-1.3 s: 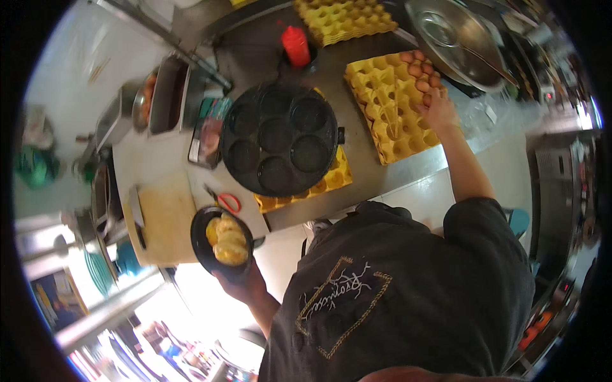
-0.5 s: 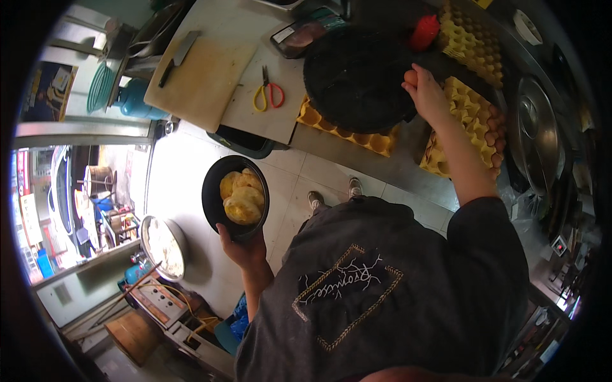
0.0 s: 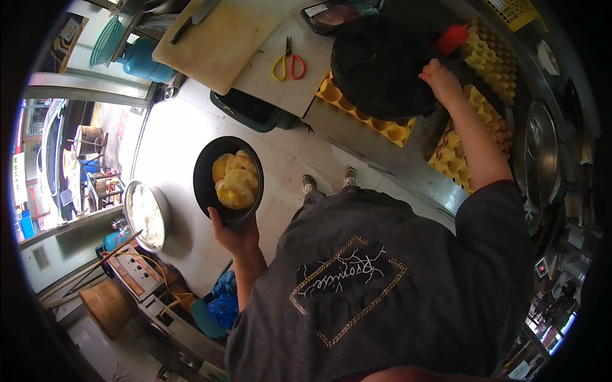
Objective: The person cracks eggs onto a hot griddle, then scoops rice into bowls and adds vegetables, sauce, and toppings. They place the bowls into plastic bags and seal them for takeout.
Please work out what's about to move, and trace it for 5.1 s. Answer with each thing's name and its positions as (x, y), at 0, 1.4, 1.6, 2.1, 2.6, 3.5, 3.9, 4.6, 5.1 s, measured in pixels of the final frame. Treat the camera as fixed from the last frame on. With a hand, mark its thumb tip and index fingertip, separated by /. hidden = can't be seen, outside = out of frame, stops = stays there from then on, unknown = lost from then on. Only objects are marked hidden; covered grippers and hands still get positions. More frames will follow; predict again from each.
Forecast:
black bowl of fried eggs: (229, 180) (217, 195) (218, 182) (253, 149) (241, 169) (232, 179) (224, 194) (244, 159) (252, 158)
brown egg: (427, 70) (259, 105) hidden hidden hidden hidden hidden hidden hidden
brown egg: hidden hidden hidden (501, 176) (434, 96) (432, 55) (309, 173) hidden hidden
brown egg: hidden hidden hidden hidden hidden hidden hidden (496, 151) (474, 132)
left hand: (210, 207)/(220, 185) (202, 221)/(207, 200) (198, 206)/(209, 188) (224, 172)/(240, 152) (217, 193)/(230, 171) (211, 204)/(225, 183) (207, 218)/(217, 198) (220, 181)/(234, 160) (226, 180)/(240, 161)
right hand: (422, 75)/(432, 71) (292, 122)/(279, 136) (427, 132)/(422, 123) (503, 180)/(503, 180) (424, 97)/(438, 84) (427, 63)/(433, 43) (313, 150)/(303, 165) (494, 147)/(506, 151) (475, 125)/(470, 123)

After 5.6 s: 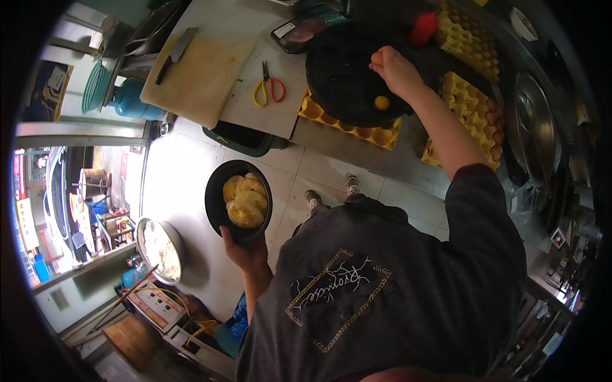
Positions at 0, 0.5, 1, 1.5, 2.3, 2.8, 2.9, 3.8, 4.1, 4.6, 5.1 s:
black bowl of fried eggs: (238, 200) (231, 215) (233, 203) (236, 191) (244, 190) (234, 212) (234, 212) (236, 209) (232, 215) (232, 204) (254, 179)
brown egg: (377, 59) (382, 12) (271, 147) hidden hidden hidden hidden hidden hidden hidden hidden
brown egg: hidden hidden hidden (501, 140) (415, 88) (384, 36) (382, 36) (383, 13) (295, 177) hidden hidden
left hand: (221, 226)/(231, 204) (217, 241)/(225, 219) unknown
right hand: (373, 65)/(384, 54) (379, 23)/(380, 2) (288, 141)/(278, 158) (486, 137)/(502, 142) (408, 93)/(419, 80) (377, 43)/(387, 39) (377, 41)/(388, 37) (396, 11)/(393, 5) (299, 155)/(291, 172) (468, 99)/(474, 96) (488, 113)/(493, 108)

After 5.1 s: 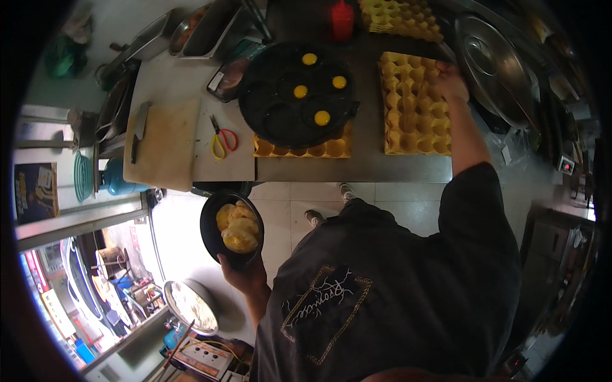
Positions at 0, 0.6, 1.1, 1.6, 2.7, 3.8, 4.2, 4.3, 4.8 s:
black bowl of fried eggs: (231, 227) (230, 244) (229, 268) (229, 264) (228, 230) (230, 266) (232, 276) (232, 274) (233, 268)
brown egg: (443, 73) (335, 70) (268, 54) (242, 26) hidden hidden hidden hidden hidden
brown egg: hidden hidden hidden hidden (459, 87) (260, 87) (257, 84) (250, 79) (232, 66)
left hand: (218, 256)/(225, 234) (220, 271)/(226, 251) (226, 293)/(226, 274) (225, 289)/(226, 270) (217, 256)/(222, 236) (227, 292)/(228, 272) (230, 300)/(229, 281) (230, 298)/(229, 279) (230, 292)/(230, 273)
right hand: (441, 74)/(445, 67) (328, 78)/(334, 56) (265, 62)/(272, 49) (239, 30)/(239, 19) (450, 93)/(461, 87) (259, 98)/(265, 81) (256, 89)/(261, 80) (247, 85)/(254, 75) (235, 66)/(228, 63)

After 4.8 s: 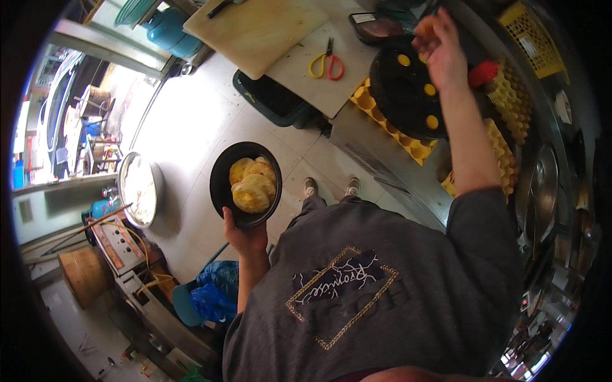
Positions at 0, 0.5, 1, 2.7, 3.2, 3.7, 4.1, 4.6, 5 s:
black bowl of fried eggs: (246, 183) (237, 179) (292, 144) (265, 176) (256, 174) (229, 163) (365, 171) (494, 320) (487, 352)
brown egg: hidden hidden (511, 170) (404, 85) (434, 47) (288, 118) hidden hidden hidden
left hand: (224, 206)/(236, 186) (215, 203)/(224, 185) (256, 161)/(268, 145) (239, 200)/(252, 179) (232, 197)/(246, 176) (206, 180)/(222, 165) (316, 154)/(336, 147) (493, 287)/(486, 288) (494, 331)/(487, 331)
right hand: (431, 30)/(424, 21) (325, 103)/(308, 114) (506, 169)/(515, 173) (401, 89)/(411, 85) (433, 52)/(435, 31) (329, 130)/(313, 139) (375, 254)/(370, 240) (439, 319)/(441, 312) (459, 349)/(460, 344)

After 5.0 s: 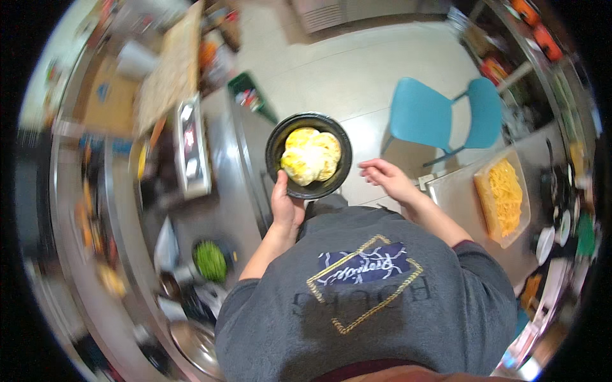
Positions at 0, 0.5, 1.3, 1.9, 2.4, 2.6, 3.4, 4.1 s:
black bowl of fried eggs: (309, 156) (373, 19) (520, 70) (561, 138) stops
empty black bowl: hidden hidden (566, 195) (566, 195) (561, 199) (567, 180) (538, 221) (538, 221)
left hand: (279, 171)/(295, 161) (329, 24)/(336, 33) outside (509, 28)/(505, 33) (527, 51)/(522, 55) (531, 56)/(526, 59) (533, 61)/(530, 65) (522, 44)/(520, 48)
right hand: (367, 171)/(359, 168) (378, 46)/(371, 51) (508, 87)/(505, 88) (549, 146)/(544, 142) (552, 199)/(550, 195) (557, 180)/(556, 179) (542, 197)/(539, 197) (559, 187)/(558, 196)

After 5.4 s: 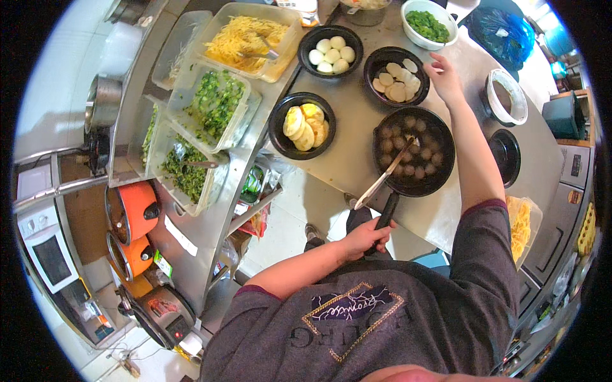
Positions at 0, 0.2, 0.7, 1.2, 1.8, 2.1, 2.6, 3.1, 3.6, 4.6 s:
black frying pan of meatballs: (413, 151) (395, 150) (379, 133) (379, 133) (379, 133) (379, 133) (379, 133) hidden hidden hidden
white takeout bowl: (189, 344) (189, 344) (189, 344) (189, 344) (189, 343) (188, 346) (196, 362) (176, 358) (153, 338) (175, 291)
white rice paddle: hidden hidden hidden hidden (144, 315) (153, 320) (167, 328) (163, 329) (137, 341) (157, 318)
left hand: (391, 230)/(395, 226) (373, 222)/(379, 219) (256, 238)/(255, 224) (194, 345)/(194, 348) (195, 342)/(194, 341) (195, 350)/(198, 350) (192, 359)/(192, 358) (181, 368)/(179, 361) (155, 352)/(154, 340) (188, 307)/(192, 298)
right hand: (426, 68)/(429, 56) (437, 79)/(433, 77) (282, 204)/(260, 178) (153, 318)/(149, 316) (144, 309)/(141, 308) (154, 308)/(153, 306) (165, 322)/(164, 320) (158, 325)/(160, 321) (138, 335)/(133, 336) (157, 314)/(156, 311)

